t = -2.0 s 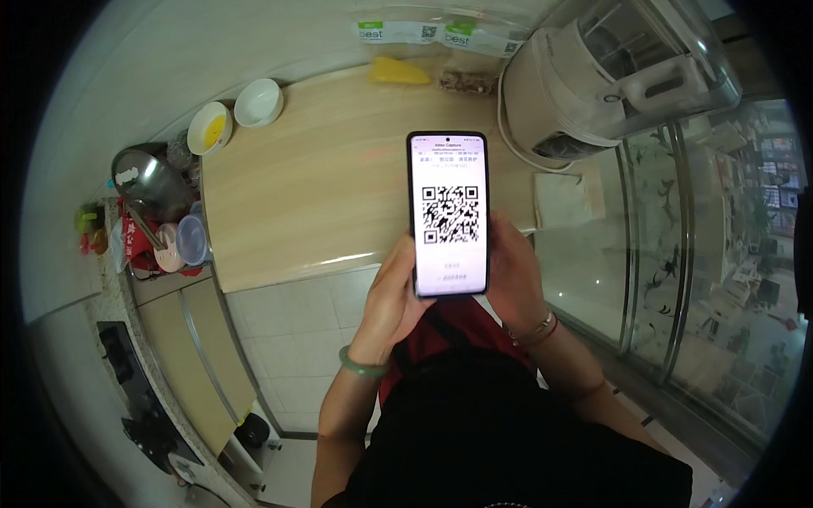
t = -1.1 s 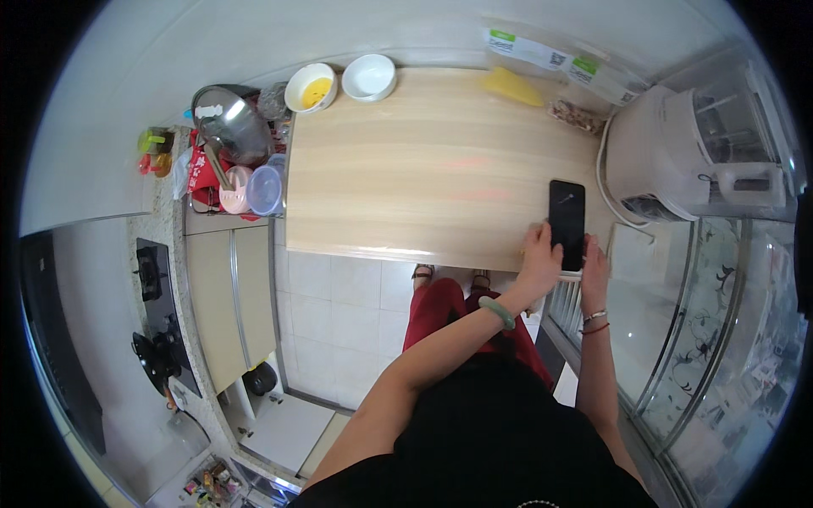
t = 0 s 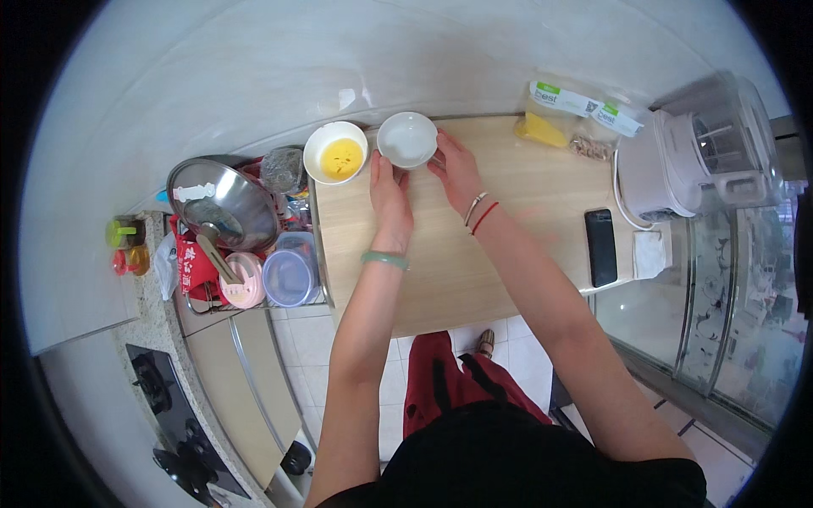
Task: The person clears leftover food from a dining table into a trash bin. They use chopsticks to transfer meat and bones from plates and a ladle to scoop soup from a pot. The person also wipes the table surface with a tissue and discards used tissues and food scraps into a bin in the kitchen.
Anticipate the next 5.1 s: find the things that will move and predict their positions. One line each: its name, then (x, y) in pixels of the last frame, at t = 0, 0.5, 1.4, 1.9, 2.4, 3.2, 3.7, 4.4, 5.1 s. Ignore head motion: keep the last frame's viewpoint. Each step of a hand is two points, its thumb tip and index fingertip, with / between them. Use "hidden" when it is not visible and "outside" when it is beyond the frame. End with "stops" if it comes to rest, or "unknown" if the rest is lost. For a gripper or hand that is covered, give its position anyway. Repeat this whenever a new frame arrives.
small white bowl: (406, 140) (407, 159) (407, 159) (407, 159) hidden hidden hidden hidden hidden
left hand: (384, 155)/(380, 147) (360, 194)/(377, 176) (615, 412)/(629, 405) (621, 471)/(622, 473) (646, 464)/(643, 467) (692, 413)/(692, 412) (724, 371)/(723, 372) (740, 330)/(739, 329) (742, 296)/(740, 296)
right hand: (440, 135)/(432, 131) (495, 163)/(456, 156) (635, 444)/(636, 421) (599, 499)/(610, 483) (621, 493)/(631, 481) (683, 435)/(687, 423) (716, 395)/(719, 384) (738, 347)/(738, 339) (740, 313)/(739, 305)

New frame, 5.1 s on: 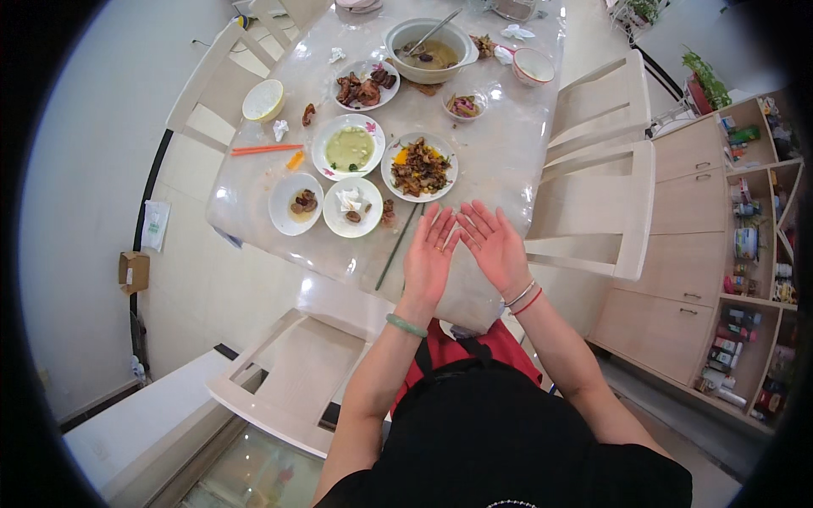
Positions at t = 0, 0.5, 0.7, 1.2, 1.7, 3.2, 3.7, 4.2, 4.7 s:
white ceramic soup pot: (428, 52) (428, 52) (428, 52) (428, 52) (428, 52) (432, 102) (441, 189) (450, 261) (405, 377)
left hand: (421, 220)/(436, 206) (418, 180)/(430, 169) (424, 157)/(435, 150) (437, 127)/(441, 125) (414, 76)/(400, 86) (421, 146)/(411, 133) (433, 240)/(421, 221) (457, 315)/(433, 298) (440, 409)/(416, 395)
right hand: (501, 209)/(473, 204) (488, 166)/(463, 165) (490, 149)/(466, 149) (500, 123)/(480, 123) (481, 67)/(476, 71) (483, 112)/(480, 113) (487, 181)/(481, 177) (469, 200)/(453, 191) (408, 330)/(391, 319)

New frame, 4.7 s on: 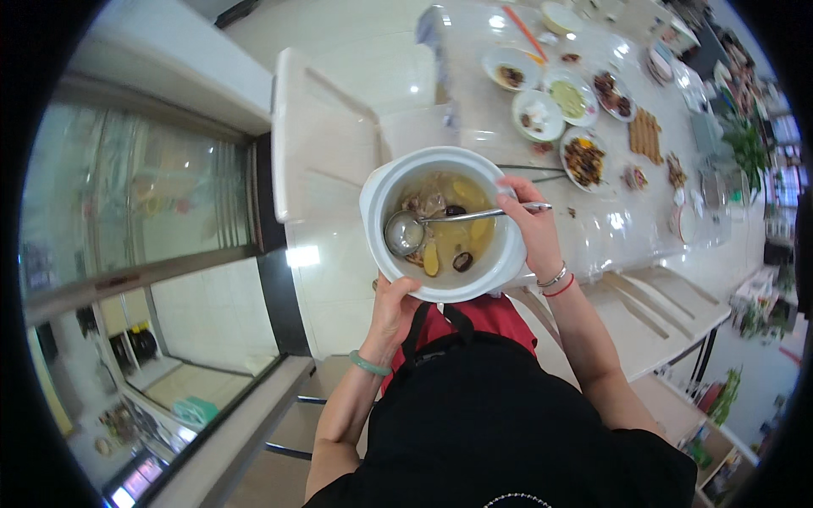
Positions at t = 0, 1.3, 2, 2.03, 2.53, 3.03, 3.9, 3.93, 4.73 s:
white ceramic soup pot: (442, 224) (161, 368) (145, 406) (146, 408) (165, 448) (185, 455) stops
left hand: (415, 280)/(409, 251) (183, 392)/(186, 382) (159, 417)/(164, 412) (160, 418)/(165, 414) (174, 448)/(176, 445) (191, 448)/(197, 446) (187, 455)/(195, 454) (187, 456)/(195, 455) (206, 428)/(212, 440)
right hand: (502, 199)/(498, 181) (148, 329)/(151, 324) (133, 385)/(138, 385) (133, 388)/(138, 388) (154, 435)/(159, 437) (175, 452)/(182, 455) (176, 460)/(185, 460) (176, 459)/(185, 459) (180, 413)/(180, 413)

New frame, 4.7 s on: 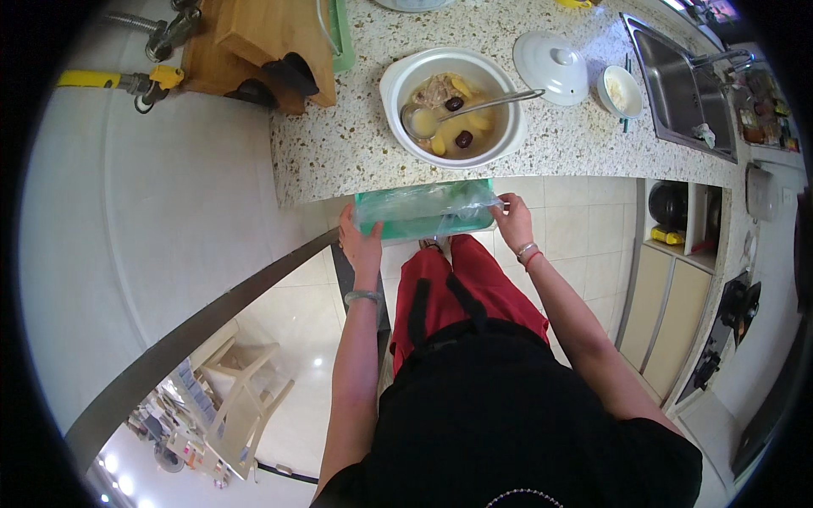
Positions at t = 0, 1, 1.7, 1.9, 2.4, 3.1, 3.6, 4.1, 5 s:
white ceramic soup pot: (452, 109) (452, 109) (452, 109) (452, 109) (452, 109) (452, 109) (452, 109) (452, 109) (448, 128)
clear plastic trash bag: (426, 210) (420, 230) (424, 230) (428, 229) (430, 228) (433, 228) (431, 229) (459, 198) (459, 198)
left hand: (376, 224)/(356, 205) (359, 232)/(323, 222) (425, 278)/(430, 280) (430, 284)/(435, 287) (433, 278)/(438, 284) (435, 277)/(441, 280) (436, 282)/(448, 290) (412, 164)/(392, 150) (414, 187)/(386, 162)
right hand: (491, 207)/(499, 200) (487, 201)/(492, 188) (440, 220)/(427, 216) (435, 217)/(421, 208) (433, 219)/(426, 199) (411, 212)/(404, 198) (456, 207)/(443, 195) (528, 126)/(526, 121) (516, 139)/(502, 124)

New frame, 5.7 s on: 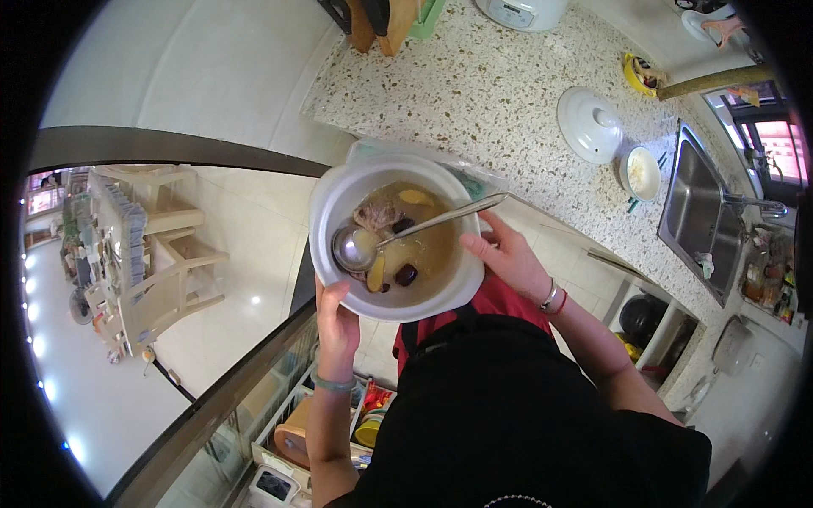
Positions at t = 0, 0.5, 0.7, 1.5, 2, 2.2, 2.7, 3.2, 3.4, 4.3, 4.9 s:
white ceramic soup pot: (398, 236) (391, 250) (394, 244) (396, 226) (394, 220) (397, 219) (400, 215) (407, 217) (407, 215) stops
metal ladle: (409, 231) (403, 244) (407, 238) (422, 225) (428, 212) (430, 210) (417, 221) (416, 217) (428, 210) (454, 201) (443, 205)
left hand: (341, 286)/(336, 255) (343, 292)/(337, 262) (350, 283)/(339, 254) (369, 245)/(336, 228) (375, 234)/(338, 221) (377, 231)/(341, 219) (382, 229)/(341, 217) (387, 227)/(345, 221) (387, 225)/(344, 223) (389, 221)/(341, 226) (391, 217)/(340, 219)
right hand: (466, 241)/(468, 219) (460, 213)/(447, 217) (459, 216)/(444, 223) (473, 234)/(458, 219) (461, 235)/(447, 220) (460, 231)/(445, 225) (470, 241)/(455, 225) (468, 226)/(454, 217) (484, 216)/(467, 207) (505, 203)/(489, 194) (496, 201)/(478, 194)

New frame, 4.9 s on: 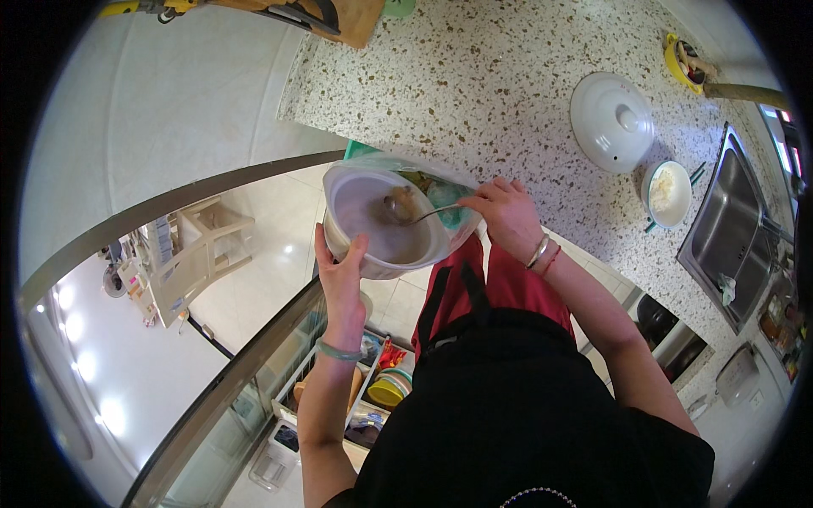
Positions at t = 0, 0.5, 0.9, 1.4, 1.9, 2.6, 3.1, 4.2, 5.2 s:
white ceramic soup pot: (384, 221) (378, 220) (375, 215) (379, 209) (374, 232) (456, 158) (441, 165) (494, 114) (501, 97)
metal ladle: (426, 215) (414, 223) (402, 222) (452, 198) (410, 216) (505, 151) (448, 190) (532, 132) (531, 101)
left hand: (363, 237)/(324, 228) (366, 239)/(315, 224) (379, 240)/(307, 215) (383, 230)/(306, 204) (338, 278)/(314, 251) (404, 218)/(382, 171) (392, 221)/(367, 172) (452, 156)/(427, 121) (456, 130)/(437, 108)
right hand: (485, 211)/(466, 204) (468, 221)/(450, 215) (467, 224)/(448, 215) (505, 217)/(490, 202) (466, 244)/(461, 234) (553, 214)/(555, 188) (524, 255)/(507, 236) (565, 172)/(562, 161) (573, 136)/(567, 139)

